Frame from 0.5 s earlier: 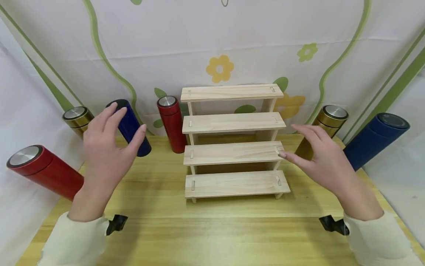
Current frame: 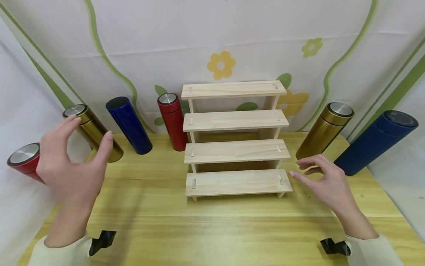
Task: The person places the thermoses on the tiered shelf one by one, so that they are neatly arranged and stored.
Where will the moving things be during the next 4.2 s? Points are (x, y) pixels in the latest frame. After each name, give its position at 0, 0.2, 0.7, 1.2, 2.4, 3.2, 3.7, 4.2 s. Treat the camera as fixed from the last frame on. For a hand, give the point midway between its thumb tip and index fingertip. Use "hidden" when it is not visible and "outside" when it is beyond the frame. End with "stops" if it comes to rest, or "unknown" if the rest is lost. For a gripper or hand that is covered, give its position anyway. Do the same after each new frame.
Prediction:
red thermos with silver top: (35, 166) (35, 166) (35, 166) (35, 166) (58, 174) stops
left hand: (88, 123) (74, 125) (19, 140) (31, 169) (64, 174) stops
right hand: (295, 171) (290, 175) (284, 179) (285, 179) stops

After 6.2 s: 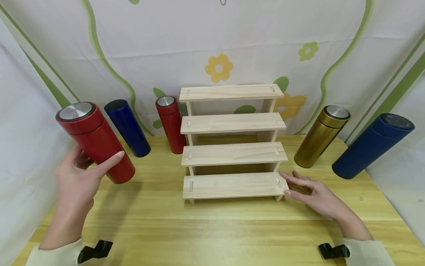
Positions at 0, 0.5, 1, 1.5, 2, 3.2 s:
red thermos with silver top: (97, 142) (116, 126) (136, 109) (171, 91) (197, 77) (249, 47)
left hand: (106, 145) (124, 130) (145, 112) (181, 97) (207, 85) (255, 55)

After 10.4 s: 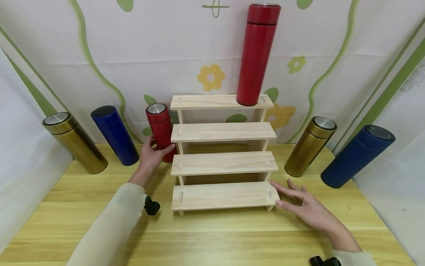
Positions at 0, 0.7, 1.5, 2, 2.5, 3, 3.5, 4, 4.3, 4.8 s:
red thermos with silver top: (162, 132) (163, 132) (162, 133) (162, 133) (161, 132) (155, 131) (149, 121) (144, 116) (145, 112) (140, 104)
left hand: (164, 139) (164, 135) (165, 136) (165, 137) (165, 136) (159, 135) (156, 126) (152, 120) (155, 117) (153, 109)

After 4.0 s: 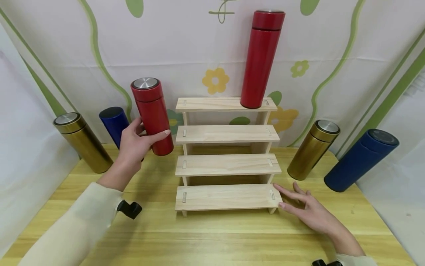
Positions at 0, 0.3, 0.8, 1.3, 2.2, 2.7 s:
red thermos with silver top: (153, 116) (156, 112) (153, 105) (153, 100) (165, 73) (179, 59)
left hand: (158, 121) (161, 118) (160, 110) (160, 106) (173, 81) (186, 66)

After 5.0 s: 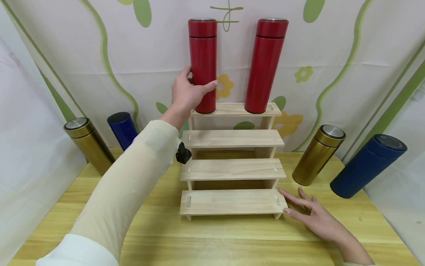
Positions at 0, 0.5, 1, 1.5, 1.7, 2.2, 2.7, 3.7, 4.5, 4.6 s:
left hand: (207, 71) (197, 68) (182, 76) (149, 110) (135, 121) (111, 126) (117, 135) (133, 149) stops

